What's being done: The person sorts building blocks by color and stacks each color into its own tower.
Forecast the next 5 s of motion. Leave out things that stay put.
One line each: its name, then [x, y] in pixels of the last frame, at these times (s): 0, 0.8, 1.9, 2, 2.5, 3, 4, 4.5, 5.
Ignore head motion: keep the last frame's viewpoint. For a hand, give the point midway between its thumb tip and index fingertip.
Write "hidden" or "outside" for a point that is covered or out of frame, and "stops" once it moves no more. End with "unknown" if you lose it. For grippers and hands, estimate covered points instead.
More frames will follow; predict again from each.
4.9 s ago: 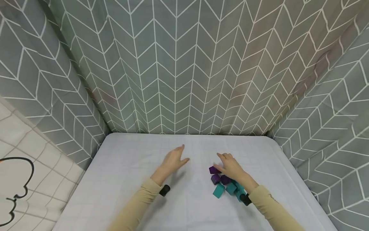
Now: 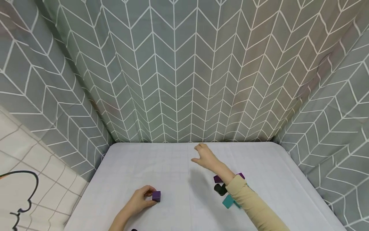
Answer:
magenta-purple cube block: [242, 176] [239, 177] [240, 176] [241, 176] [245, 161] [209, 146] [169, 196] [164, 196] [164, 195]
right hand: [192, 156] [241, 179] [241, 181] [242, 181] [246, 166] [208, 150] [165, 201] [159, 202] [158, 199]

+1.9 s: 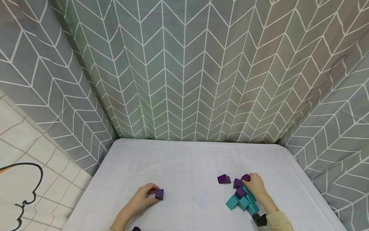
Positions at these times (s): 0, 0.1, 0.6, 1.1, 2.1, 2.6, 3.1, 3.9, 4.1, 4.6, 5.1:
magenta-purple cube block: [246, 178] [246, 178] [251, 163] [215, 146] [172, 195] [167, 195] stops
right hand: [246, 183] [247, 183] [252, 168] [214, 150] [168, 199] [162, 200] [161, 197] [161, 197] [161, 197] [160, 193] [163, 174]

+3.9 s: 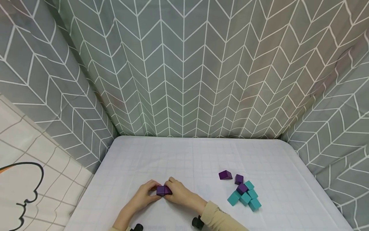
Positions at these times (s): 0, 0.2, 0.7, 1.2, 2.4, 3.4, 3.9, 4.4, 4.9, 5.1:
purple cube block: [239, 179] [239, 179] [239, 179] [239, 179] hidden [241, 177] [240, 176] [240, 176] [241, 158] [232, 149]
right hand: [162, 195] [162, 195] [162, 191] [164, 172] [230, 173] [238, 182] [239, 181] [239, 180] [241, 162] [230, 152]

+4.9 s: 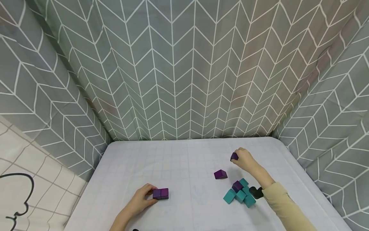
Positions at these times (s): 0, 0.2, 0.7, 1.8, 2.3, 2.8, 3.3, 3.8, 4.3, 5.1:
purple cube block: [234, 157] [224, 148] [186, 157] [156, 190] stops
right hand: [234, 160] [223, 151] [183, 159] [153, 194] [153, 195] [153, 196] [153, 196] [158, 170] [205, 156] [236, 184]

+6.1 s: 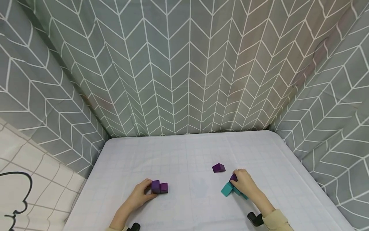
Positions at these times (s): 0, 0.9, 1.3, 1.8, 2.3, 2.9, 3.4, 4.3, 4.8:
purple cube block: [234, 178] [233, 178] [232, 171] [208, 155] [175, 176] [164, 184] stops
right hand: [232, 180] [232, 182] [231, 173] [205, 157] [171, 179] [160, 187] [159, 187] [157, 180] [178, 147]

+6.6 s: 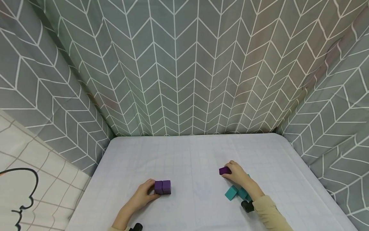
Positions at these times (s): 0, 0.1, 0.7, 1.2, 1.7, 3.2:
purple triangular block: [225, 171] [225, 171] [225, 170] [220, 160] [199, 152] [160, 183]
right hand: [223, 173] [224, 173] [225, 173] [220, 163] [199, 154] [159, 187]

